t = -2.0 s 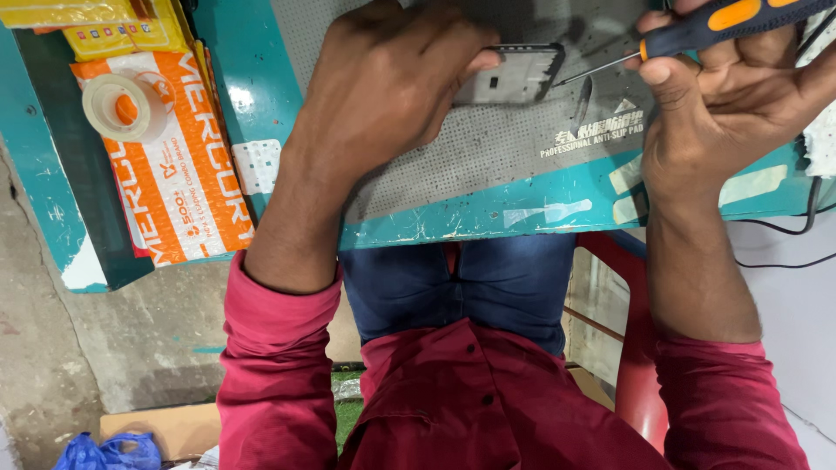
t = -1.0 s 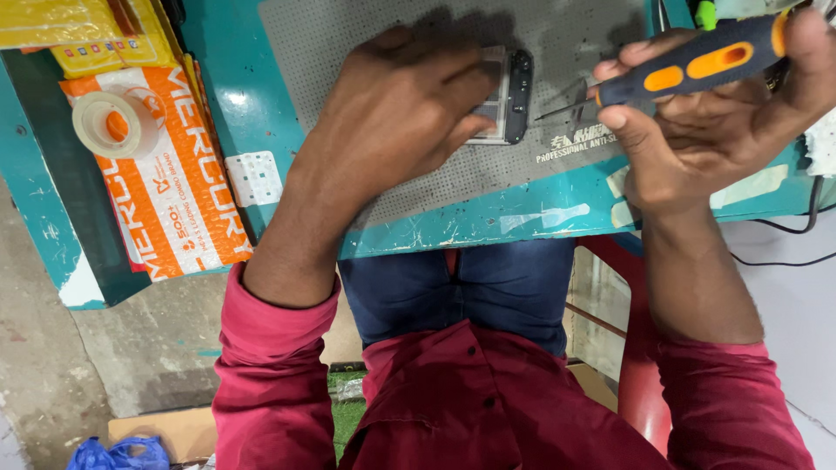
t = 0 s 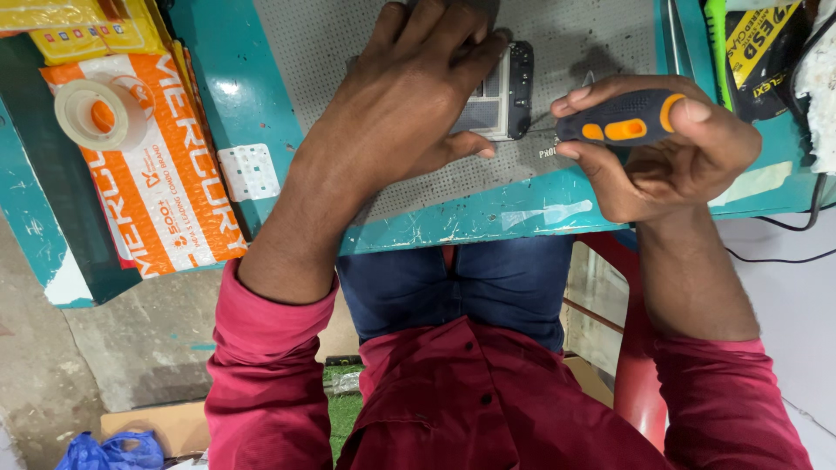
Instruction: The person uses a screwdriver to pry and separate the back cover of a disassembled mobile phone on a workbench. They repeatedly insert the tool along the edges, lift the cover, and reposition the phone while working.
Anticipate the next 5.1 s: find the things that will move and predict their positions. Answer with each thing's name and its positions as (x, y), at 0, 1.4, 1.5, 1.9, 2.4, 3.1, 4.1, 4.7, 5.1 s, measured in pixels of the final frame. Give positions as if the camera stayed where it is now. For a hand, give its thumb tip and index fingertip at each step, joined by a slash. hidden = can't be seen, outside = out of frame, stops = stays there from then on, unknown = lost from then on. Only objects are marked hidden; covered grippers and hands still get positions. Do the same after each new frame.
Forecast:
black and orange screwdriver: (610, 123) (602, 127) (590, 140) (595, 126) (586, 133) (595, 116) (596, 126) (585, 139) (587, 123)
right hand: (557, 142)/(679, 103) (537, 158)/(650, 114) (528, 160)/(646, 107) (514, 172)/(641, 108) (521, 188)/(619, 99) (526, 162)/(612, 115) (531, 169)/(637, 119) (538, 155)/(616, 131) (543, 138)/(618, 105)

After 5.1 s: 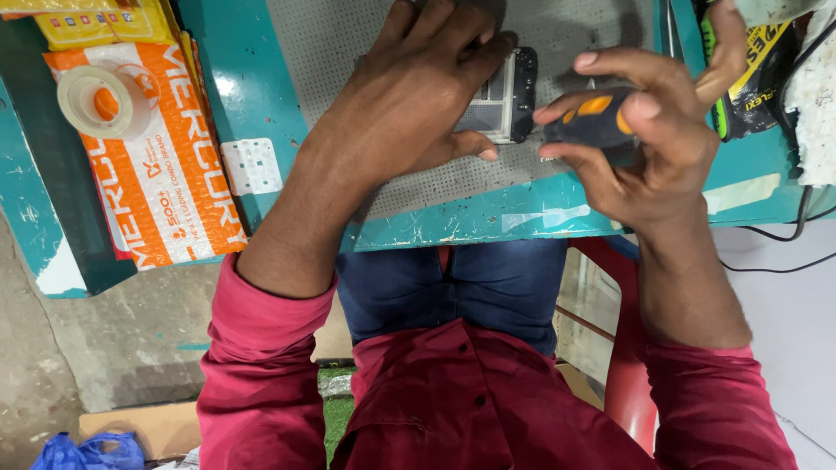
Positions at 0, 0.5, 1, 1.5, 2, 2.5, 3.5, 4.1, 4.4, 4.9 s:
black and orange screwdriver: (590, 123) (599, 133) (645, 86) outside outside (596, 8) (574, 22) outside outside outside
left hand: (483, 153)/(508, 42) (485, 154)/(508, 45) (479, 168)/(510, 46) (482, 169)/(503, 46) (482, 171)/(501, 45) (481, 170)/(497, 46) (480, 170)/(505, 41) (480, 170)/(501, 52) (481, 171)/(506, 46) (491, 169)/(511, 44)
right hand: (545, 138)/(624, 102) (528, 141)/(640, 117) (553, 113)/(736, 48) (585, 26)/outside (563, 30)/outside (542, 49)/outside (538, 46)/outside (571, 36)/outside (555, 38)/outside (554, 40)/outside

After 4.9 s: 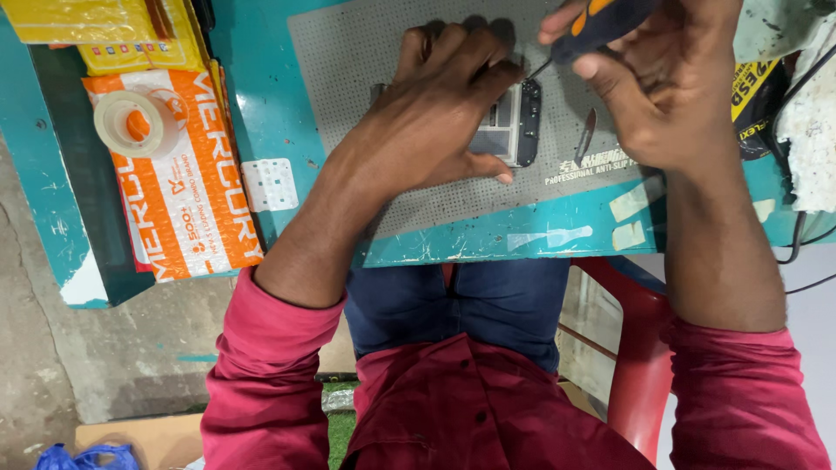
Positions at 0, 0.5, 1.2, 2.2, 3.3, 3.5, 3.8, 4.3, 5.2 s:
black and orange screwdriver: (596, 25) (596, 26) (602, 26) (589, 30) (582, 34) (587, 36) (588, 34) (585, 39) (582, 37)
left hand: (498, 187)/(517, 72) (499, 184)/(520, 72) (506, 183)/(523, 73) (503, 90)/(524, 70) (520, 81)/(521, 74) (519, 84)/(522, 77) (527, 86)/(521, 77) (525, 82)/(521, 65) (530, 78)/(520, 61)
right hand: (558, 70)/outside (556, 76)/outside (570, 92)/outside (577, 71)/outside (569, 75)/outside (558, 87)/outside (580, 76)/outside (562, 77)/outside (556, 73)/outside

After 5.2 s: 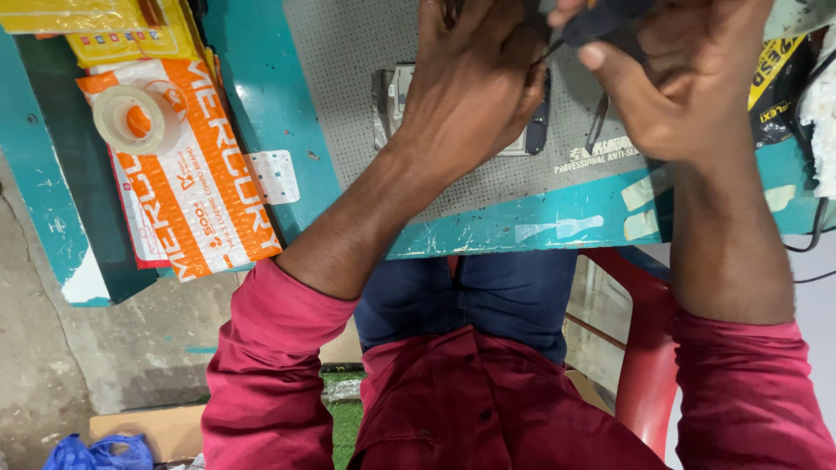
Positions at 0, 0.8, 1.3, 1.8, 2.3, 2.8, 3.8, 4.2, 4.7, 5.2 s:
opened mobile phone with black and silver frame: (504, 115) (525, 111) (527, 114) (534, 127) (545, 149) stops
black and orange screwdriver: (596, 20) (617, 9) outside outside outside outside outside outside outside outside
left hand: (539, 64)/(529, 46) (548, 67)/(536, 42) (553, 52)/(538, 34) (551, 53)/(540, 43) (532, 18)/(523, 6) outside (558, 14)/outside (555, 3)/outside (561, 4)/outside (572, 11)/outside
right hand: (567, 59)/outside (575, 69)/outside (590, 45)/outside (646, 14)/outside (672, 4)/outside outside (662, 5)/outside (659, 9)/outside (634, 34)/outside (634, 28)/outside

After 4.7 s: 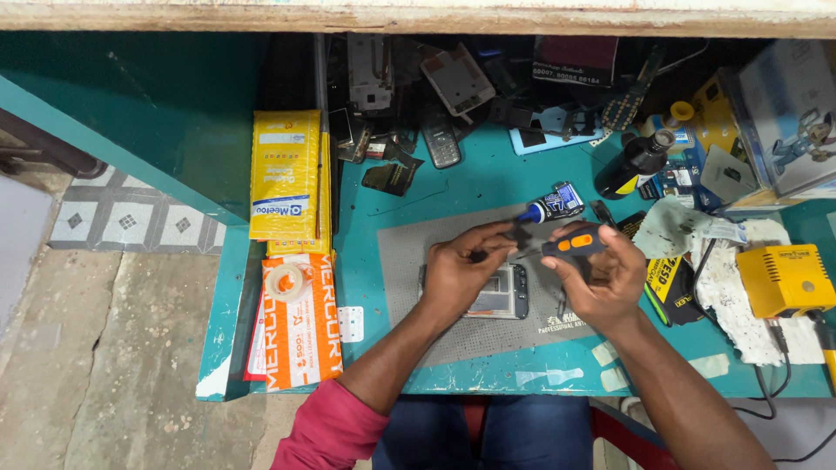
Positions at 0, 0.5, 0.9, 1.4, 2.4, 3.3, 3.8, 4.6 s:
black and orange screwdriver: (571, 244) (569, 241) (567, 241) (585, 243) (589, 244) (575, 243) (571, 247) (548, 243)
left hand: (509, 251)/(507, 224) (514, 253)/(515, 228) (512, 250)/(515, 225) (510, 252)/(515, 231) (515, 257)/(516, 235) (517, 270)/(517, 249) (515, 271)/(519, 252) (484, 276)/(512, 239)
right hand: (548, 263)/(601, 231) (548, 260)/(601, 225) (546, 260)/(597, 227) (558, 256)/(624, 229) (562, 260)/(627, 232) (549, 260)/(609, 226) (546, 265)/(607, 229) (527, 260)/(573, 219)

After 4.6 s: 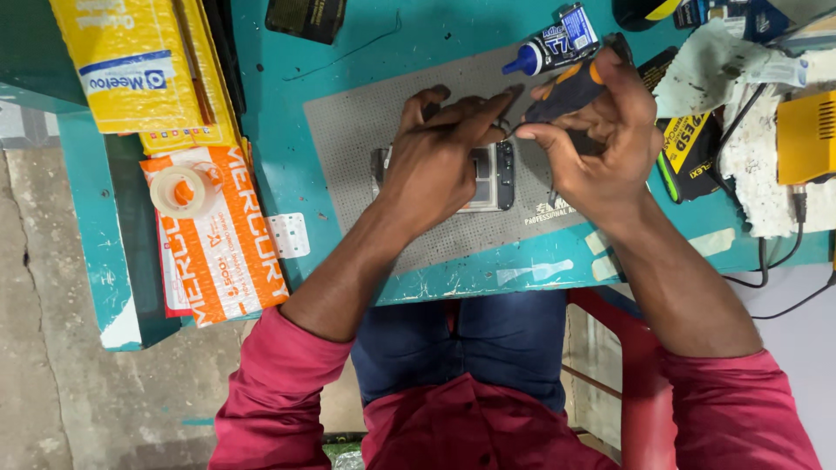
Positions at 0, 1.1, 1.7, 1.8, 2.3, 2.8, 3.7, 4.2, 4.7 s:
opened mobile phone with black and silver frame: (479, 176) (478, 177) (480, 177) (479, 177) (480, 177) (487, 176) (488, 186) (484, 198) (481, 194)
black and orange screwdriver: (560, 98) (543, 110) (543, 111) (542, 111) (540, 114) (534, 108) (542, 109) (539, 107) (533, 108)
left hand: (465, 145)/(506, 91) (468, 146)/(515, 101) (467, 147)/(515, 103) (465, 146)/(516, 103) (466, 145)/(517, 102) (468, 140)/(509, 90) (477, 153)/(493, 139) (480, 154)/(487, 143) (479, 153)/(485, 142)
right hand: (526, 123)/(611, 58) (513, 133)/(578, 78) (512, 135)/(579, 78) (512, 134)/(578, 81) (508, 140)/(574, 84) (519, 140)/(564, 76) (512, 139)/(570, 83) (514, 143)/(569, 74) (524, 138)/(551, 69)

